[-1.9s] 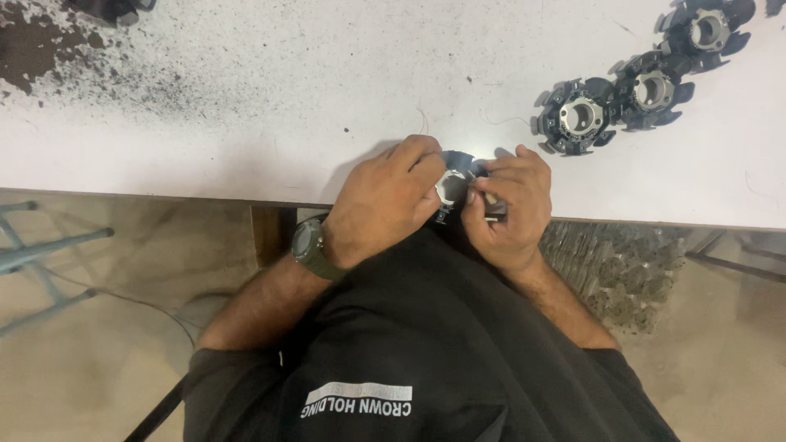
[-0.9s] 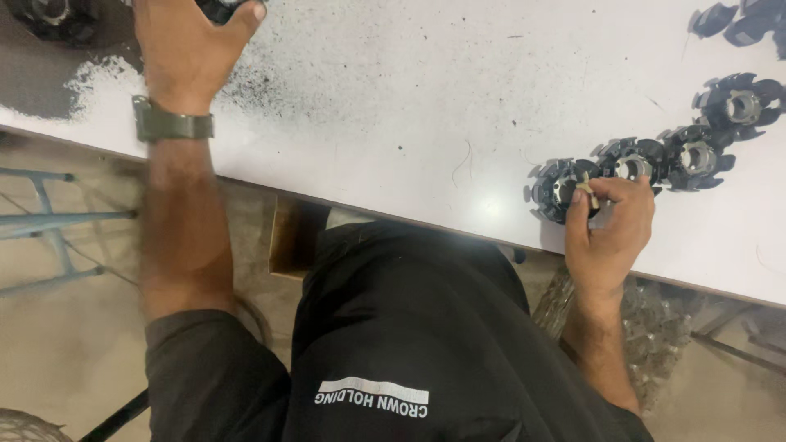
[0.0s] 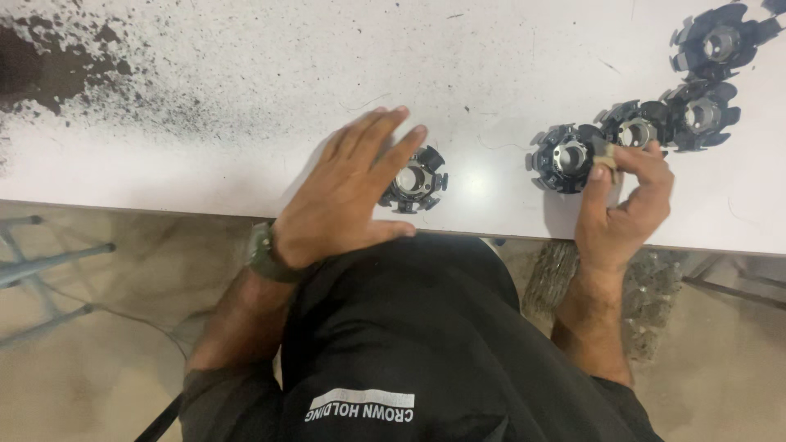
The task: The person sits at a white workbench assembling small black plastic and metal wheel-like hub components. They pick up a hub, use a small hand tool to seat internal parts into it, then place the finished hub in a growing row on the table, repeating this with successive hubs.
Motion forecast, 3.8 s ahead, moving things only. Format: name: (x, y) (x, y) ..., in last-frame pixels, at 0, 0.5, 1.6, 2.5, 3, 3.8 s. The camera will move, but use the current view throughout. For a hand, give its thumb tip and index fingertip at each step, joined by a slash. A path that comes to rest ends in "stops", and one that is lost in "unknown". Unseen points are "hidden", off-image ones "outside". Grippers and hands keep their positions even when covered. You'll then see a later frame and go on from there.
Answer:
small blade tool with cream handle: (605, 160) (450, 176) (448, 196) (447, 196) (452, 194) (456, 184)
left hand: (414, 232)/(419, 128) (418, 179)/(404, 169) (413, 183)/(411, 171) (413, 181)/(408, 171) (405, 175)/(397, 165) (408, 174)/(406, 152)
right hand: (600, 166)/(617, 161) (445, 177)/(453, 162) (439, 195)/(444, 182) (438, 193)/(444, 182) (449, 190)/(453, 180) (445, 183)/(453, 172)

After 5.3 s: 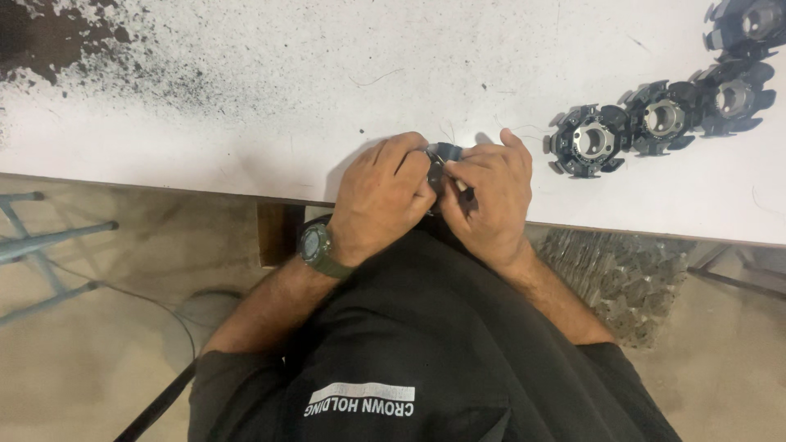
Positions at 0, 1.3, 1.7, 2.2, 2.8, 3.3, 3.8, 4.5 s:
small blade tool with cream handle: (456, 180) (548, 135) (562, 125) (568, 128) (473, 157) (456, 159) stops
black hub with metal centre: (589, 140) (589, 140) (589, 140) (632, 117) (621, 127) stops
black hub with metal centre: (436, 176) (529, 144) (539, 134) (540, 136) (550, 135) stops
black hub with metal centre: hidden outside (292, 98) (414, 147) stops
left hand: (424, 175)/(423, 159) outside (298, 137)/(269, 30) (395, 185)/(412, 104) (373, 133)/(360, 132) (418, 149)/(414, 137) (423, 155)/(419, 145) (417, 151)/(412, 144)
right hand: (448, 177)/(454, 166) (544, 139)/(557, 131) (555, 131)/(569, 124) (566, 134)/(581, 125) (468, 159)/(479, 149) (449, 159)/(453, 145) (444, 159)/(449, 145) (446, 165)/(450, 150)

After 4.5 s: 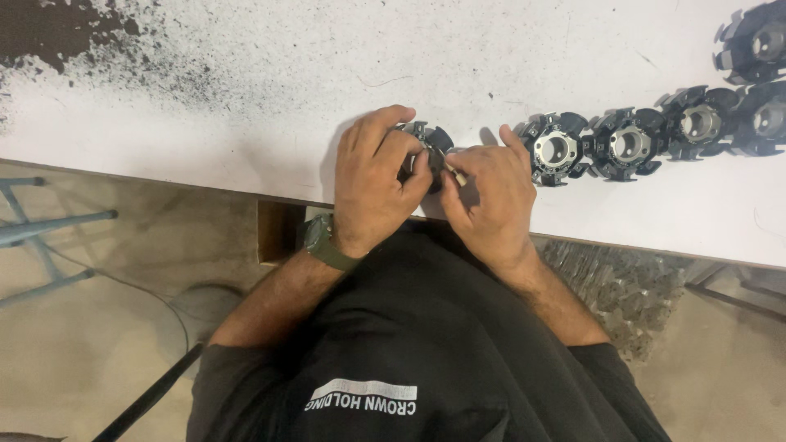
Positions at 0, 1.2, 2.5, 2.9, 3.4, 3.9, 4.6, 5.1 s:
small blade tool with cream handle: (456, 173) (459, 174) (456, 159) (457, 168) (451, 175) (445, 161) (441, 158) (475, 73)
black hub with metal centre: (422, 155) (424, 157) (414, 161) (417, 170) (420, 172) (421, 169) (424, 170) (425, 175)
left hand: (420, 158)/(415, 152) (421, 161)/(415, 155) (398, 145)/(396, 138) (413, 157)/(413, 143) (402, 161)/(398, 150) (402, 163)/(398, 157) (407, 169)/(399, 161) (441, 211)/(429, 136)
right hand: (449, 174)/(453, 159) (453, 177)/(459, 164) (449, 164)/(453, 151) (448, 167)/(453, 153) (440, 175)/(443, 166) (436, 170)/(437, 163) (433, 164)/(432, 153) (540, 153)/(574, 135)

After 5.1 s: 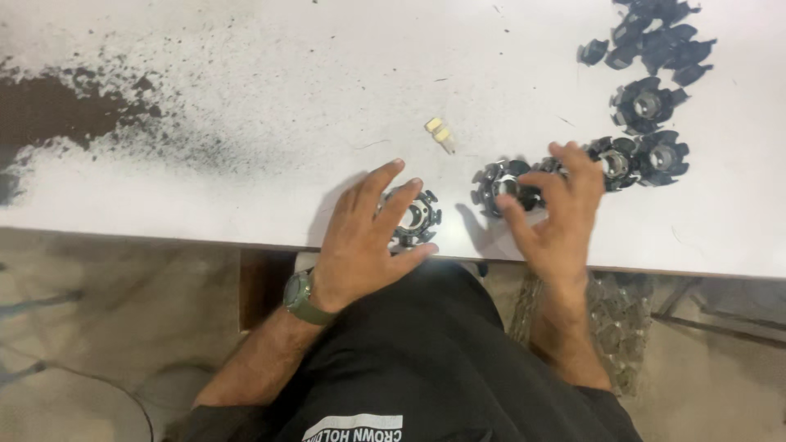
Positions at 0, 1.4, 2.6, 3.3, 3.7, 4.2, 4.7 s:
black hub with metal centre: (555, 176) (739, 171) (751, 211) (653, 251) (584, 243) outside outside
black hub with metal centre: (646, 104) (646, 104) (669, 111) (320, 209) (377, 205) outside outside
black hub with metal centre: (506, 188) (745, 159) (754, 203) (642, 239) (582, 237) outside outside
black hub with metal centre: (409, 216) (556, 190) (668, 98) (354, 205) (414, 200) outside outside
left hand: (425, 247)/(411, 185) (556, 224)/(599, 169) (671, 144)/(730, 67) (306, 224)/(262, 154) (333, 220)/(276, 159) (548, 284)/(574, 208) (476, 271)/(486, 221)
right hand: (499, 195)/(522, 179) (681, 161)/(718, 157) (637, 210)/(685, 210) (470, 231)/(496, 210) (427, 257)/(446, 230) (642, 238)/(691, 225) (649, 234)/(682, 238)

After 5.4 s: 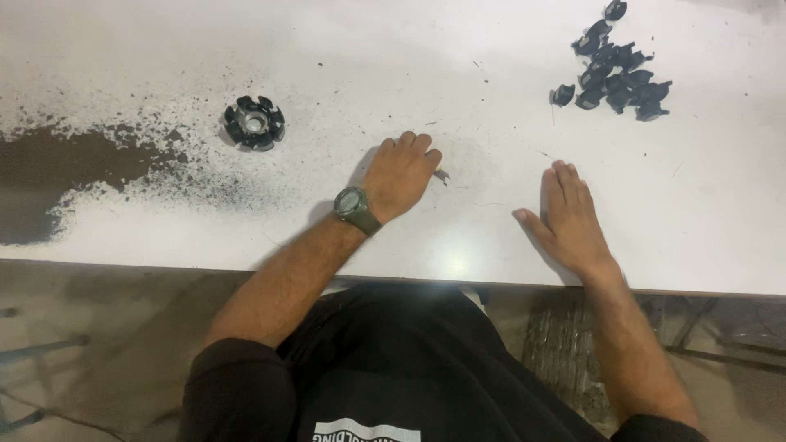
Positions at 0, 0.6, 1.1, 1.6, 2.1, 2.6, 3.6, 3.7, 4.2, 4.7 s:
small blade tool with cream handle: (437, 173) (104, 232) (324, 229) (422, 216) (431, 227) (444, 234) (461, 239) (465, 246) (440, 260) (441, 266)
black hub with metal centre: (254, 123) (254, 123) (254, 123) (254, 123) (319, 199) (388, 245) (411, 244) (415, 245) (417, 253) (414, 255)
left hand: (420, 166)/(429, 158) (118, 234)/(111, 226) (330, 241)/(317, 230) (236, 91)/(185, 48) (336, 222)/(331, 150) (417, 270)/(387, 203) (413, 273)/(425, 252) (416, 270)/(424, 253) (415, 257)/(411, 241) (414, 258)/(412, 246)
right hand: (513, 207)/(549, 163) (276, 230)/(286, 162) (352, 243)/(344, 237) (417, 224)/(417, 225) (423, 238)/(433, 235) (435, 244)/(443, 237) (456, 248)/(471, 235) (458, 250)/(472, 238) (434, 262)/(438, 251) (432, 265)/(437, 257)

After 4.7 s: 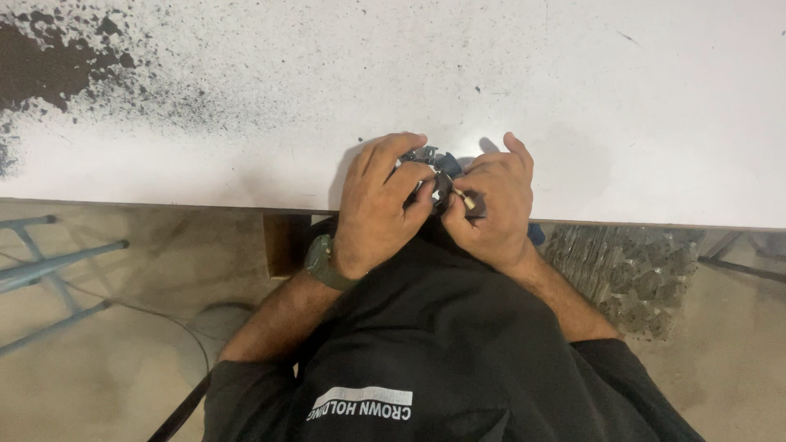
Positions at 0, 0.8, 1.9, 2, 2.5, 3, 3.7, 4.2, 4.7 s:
small blade tool with cream handle: (464, 198) (466, 194) (465, 184) (465, 186) (465, 183) (460, 194) (459, 197) (460, 197) (561, 167)
black hub with metal centre: (431, 179) (435, 179) (428, 183) (427, 184) (428, 186) (432, 189) (434, 188) (441, 185) (457, 170)
left hand: (431, 187)/(428, 171) (430, 183)/(425, 174) (421, 169)/(420, 153) (424, 167)/(423, 156) (423, 171)/(426, 154) (419, 179)/(418, 166) (416, 184)/(416, 174) (421, 191)/(421, 177) (365, 181)/(367, 172)
right hand: (453, 192)/(460, 185) (455, 190)/(462, 182) (457, 183)/(466, 174) (456, 182)/(465, 173) (457, 180)/(463, 171) (451, 193)/(457, 183) (450, 193)/(454, 183) (447, 193)/(448, 184) (474, 175)/(474, 177)

